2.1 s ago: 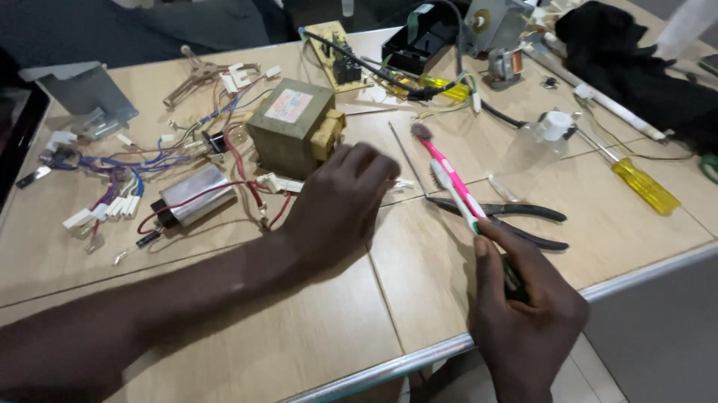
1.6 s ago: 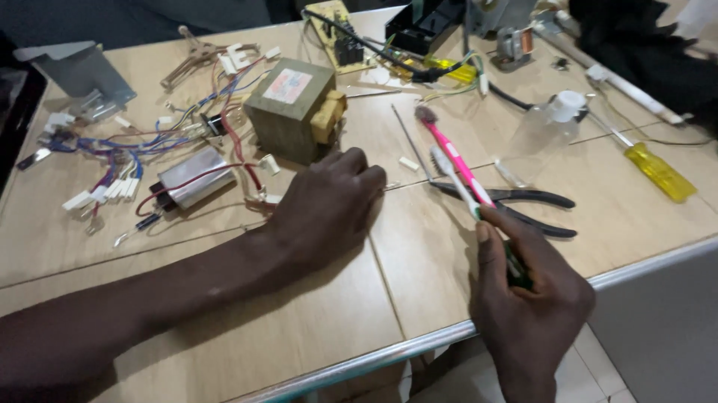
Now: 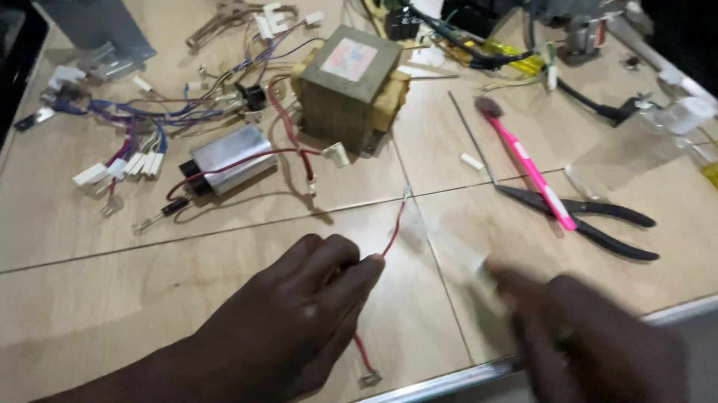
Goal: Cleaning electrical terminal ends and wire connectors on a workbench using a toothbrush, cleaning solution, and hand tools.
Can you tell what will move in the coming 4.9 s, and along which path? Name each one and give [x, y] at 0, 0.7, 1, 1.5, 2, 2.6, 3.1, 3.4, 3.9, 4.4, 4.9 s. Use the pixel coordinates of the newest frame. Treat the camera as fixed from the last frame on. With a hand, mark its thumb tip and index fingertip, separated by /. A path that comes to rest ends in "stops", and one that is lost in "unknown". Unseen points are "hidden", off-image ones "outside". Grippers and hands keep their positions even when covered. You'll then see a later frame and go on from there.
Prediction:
white and green toothbrush: [478, 264] [473, 220] [489, 191] [475, 218] [556, 244] [508, 233] [543, 217] outside outside [698, 198] [647, 222]
white fuse holder with red wires: [376, 269] [381, 238] [382, 238] [381, 246] [378, 239] [374, 257] [374, 253] [380, 249] [380, 258] [361, 271] [359, 305]
clear bottle with white cap: [634, 151] [634, 151] [634, 151] [634, 151] [634, 151] [634, 151] [634, 151] [634, 151] [649, 150] [573, 204] [557, 224]
left hand: [359, 306]/[383, 267] [339, 299]/[387, 235] [336, 293]/[388, 234] [342, 285]/[390, 235] [336, 283]/[386, 241] [330, 289]/[396, 246] [332, 292]/[393, 243] [330, 294]/[393, 244] [345, 286]/[391, 240] [324, 252]/[361, 210] [328, 302]/[324, 260]
right hand: [527, 300]/[483, 278] [489, 267]/[477, 233] [501, 248]/[490, 232] [519, 255]/[495, 218] [588, 280]/[561, 248] [527, 282]/[513, 245] [589, 275]/[570, 231] [709, 204]/outside [636, 161]/[682, 152] [567, 223]/[600, 203] [554, 245]/[592, 224]

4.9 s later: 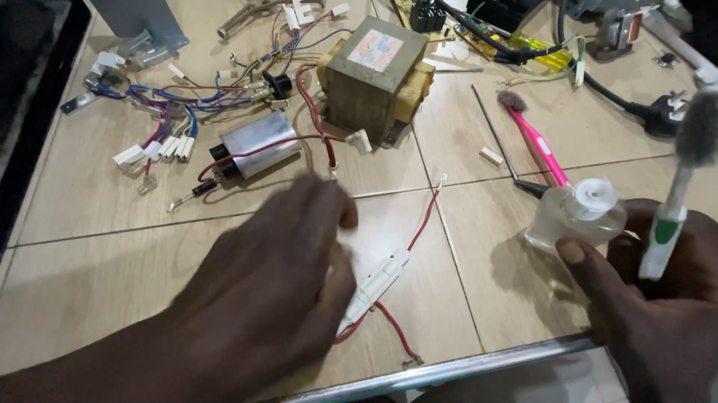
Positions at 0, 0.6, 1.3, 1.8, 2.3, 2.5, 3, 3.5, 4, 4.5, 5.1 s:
white and green toothbrush: [670, 219] [606, 239] [519, 237] outside [579, 250] [482, 263] [496, 278] [521, 251] [465, 286] [613, 187] [596, 183]
pink toothbrush: [547, 157] [547, 157] [547, 157] [547, 157] [547, 157] [547, 157] [547, 157] [547, 157] [547, 157] [547, 157] [596, 137]
white fuse holder with red wires: [375, 288] [430, 236] [420, 236] [424, 224] [423, 230] [429, 235] [432, 237] [435, 238] [430, 239] [430, 235] [424, 236]
clear bottle with white cap: [576, 219] [553, 234] [505, 225] [714, 165] [666, 164] stops
left hand: [346, 283]/[343, 243] [406, 270]/[404, 223] [398, 269]/[395, 220] [398, 261]/[389, 225] [404, 271]/[401, 256] [398, 276]/[400, 273] [392, 271]/[405, 267] [398, 278]/[410, 274] [380, 285]/[404, 280] [401, 291]/[404, 290] [422, 311]/[426, 275]
right hand: [572, 240]/[612, 220] [549, 252]/[556, 204] [515, 248]/[509, 204] [704, 170]/outside [580, 267]/[567, 240] [535, 299]/[495, 257] [534, 350]/[509, 298] [572, 283]/[547, 264] [530, 330]/[506, 290] [636, 240]/[629, 184] [595, 156]/[588, 153]

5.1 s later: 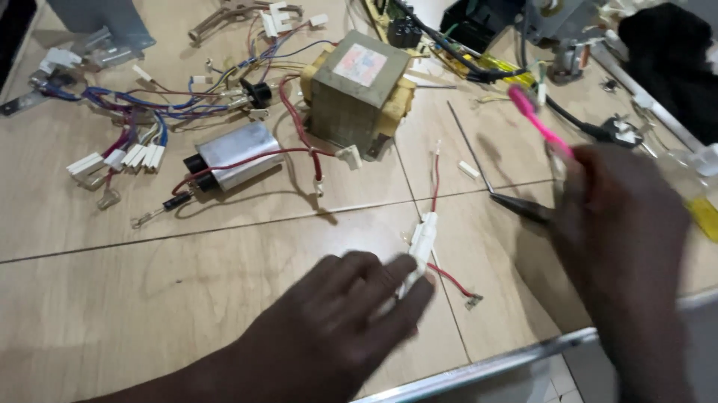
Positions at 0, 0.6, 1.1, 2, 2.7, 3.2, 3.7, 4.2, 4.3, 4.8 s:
pink toothbrush: [570, 154] [470, 282] [542, 241] [463, 286] [484, 247] [503, 247] [473, 272] [493, 254] [492, 260] [491, 261]
white fuse holder with red wires: [420, 249] [414, 233] [412, 231] [403, 237] [406, 234] [401, 235] [399, 229] [419, 232] stops
left hand: [418, 323]/[422, 288] [426, 334]/[413, 289] [429, 335]/[407, 289] [434, 331]/[392, 301] [435, 327]/[389, 294] [428, 325]/[391, 289] [427, 331]/[391, 292] [420, 350]/[408, 281] [420, 347]/[406, 283] [419, 349]/[409, 274]
right hand: [567, 171]/[560, 168] [518, 333]/[473, 266] [564, 267]/[551, 238] [506, 361]/[463, 264] [509, 293]/[470, 245] [528, 280]/[500, 232] [499, 304]/[468, 266] [505, 296]/[480, 257] [513, 292]/[486, 244] [512, 283]/[487, 245]

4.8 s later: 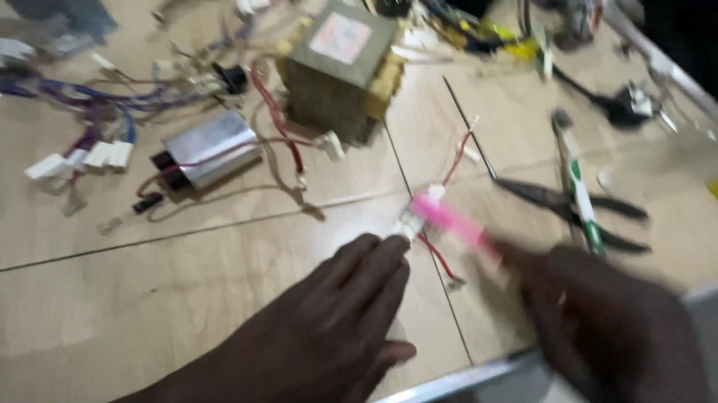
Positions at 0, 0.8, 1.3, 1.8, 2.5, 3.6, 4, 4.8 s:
pink toothbrush: [496, 251] [472, 256] [488, 198] [489, 169] [588, 179] [511, 214] [524, 203] [459, 178]
white fuse holder with red wires: [413, 218] [416, 205] [409, 164] [418, 146] [415, 171] [453, 177] [466, 176] [461, 142]
left hand: [418, 348]/[405, 268] [421, 350]/[406, 280] [414, 301]/[401, 203] [427, 265]/[411, 177] [414, 199]/[410, 190] [434, 147]/[438, 154] [443, 148]/[452, 155] [426, 130]/[444, 132]
right hand: [519, 275]/[491, 233] [513, 294]/[476, 243] [510, 222]/[488, 190] [512, 200]/[486, 160] [602, 197]/[590, 162] [532, 256]/[507, 215] [552, 248]/[528, 206] [449, 257]/[455, 183]

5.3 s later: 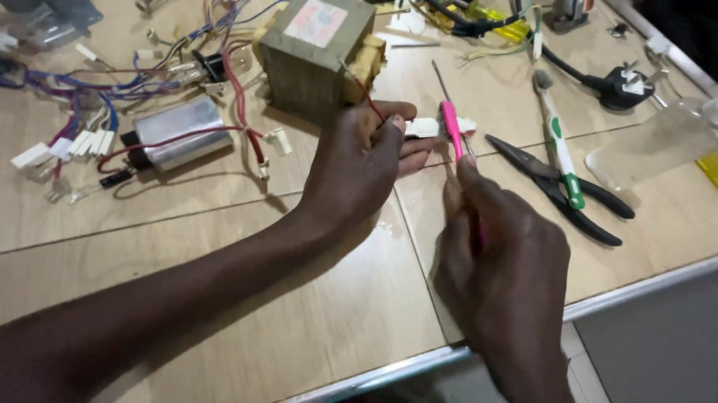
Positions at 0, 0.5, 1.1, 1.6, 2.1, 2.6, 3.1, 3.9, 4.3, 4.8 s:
pink toothbrush: [462, 166] [472, 167] [594, 178] [615, 96] [572, 126] [474, 165] [493, 152] [549, 146] [573, 142] [545, 206]
white fuse holder with red wires: [435, 128] [441, 141] [464, 132] [507, 121] [465, 134] [453, 127] [465, 136] [476, 135] [489, 145] [483, 154]
left hand: [402, 118]/[420, 117] [409, 127]/[427, 116] [411, 115]/[435, 96] [467, 141]/[457, 204] [458, 169]/[451, 172] [444, 154]/[466, 121] [461, 161]/[477, 141] [457, 165]/[496, 126] [471, 170]/[511, 140] [465, 171]/[511, 137]
right hand: [446, 221]/[445, 174] [472, 205]/[452, 158] [597, 196]/[602, 148] [569, 118]/[550, 139] [583, 165]/[565, 110] [497, 215]/[482, 159] [508, 177]/[503, 115] [564, 170]/[559, 139] [576, 168]/[575, 141] [570, 235]/[558, 206]

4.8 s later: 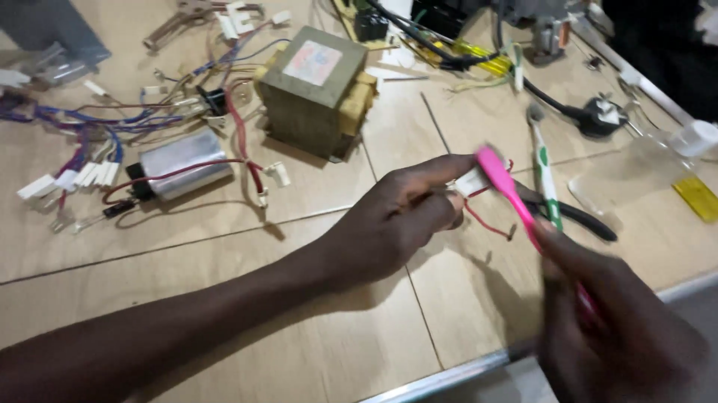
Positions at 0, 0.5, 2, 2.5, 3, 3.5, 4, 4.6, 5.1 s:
pink toothbrush: [535, 229] [547, 231] [561, 272] [484, 240] [473, 242] [469, 222] [614, 222] [508, 259] [524, 258]
white fuse holder with red wires: [476, 180] [489, 191] [428, 158] [426, 187] [428, 185] [435, 193] [441, 209] [420, 203] [424, 206]
left hand: [460, 197]/[501, 165] [467, 210]/[500, 174] [453, 178]/[465, 167] [443, 207]/[482, 154] [441, 205]/[486, 162] [460, 217]/[502, 166] [450, 242]/[516, 185] [485, 211]/[501, 180] [489, 226]/[506, 204]
right hand: [559, 257]/[546, 229] [561, 253]/[545, 227] [560, 297]/[571, 259] [502, 274]/[494, 224] [488, 284]/[487, 233] [482, 262]/[472, 209] [576, 264]/[576, 195] [516, 287]/[515, 245] [536, 283]/[539, 252]

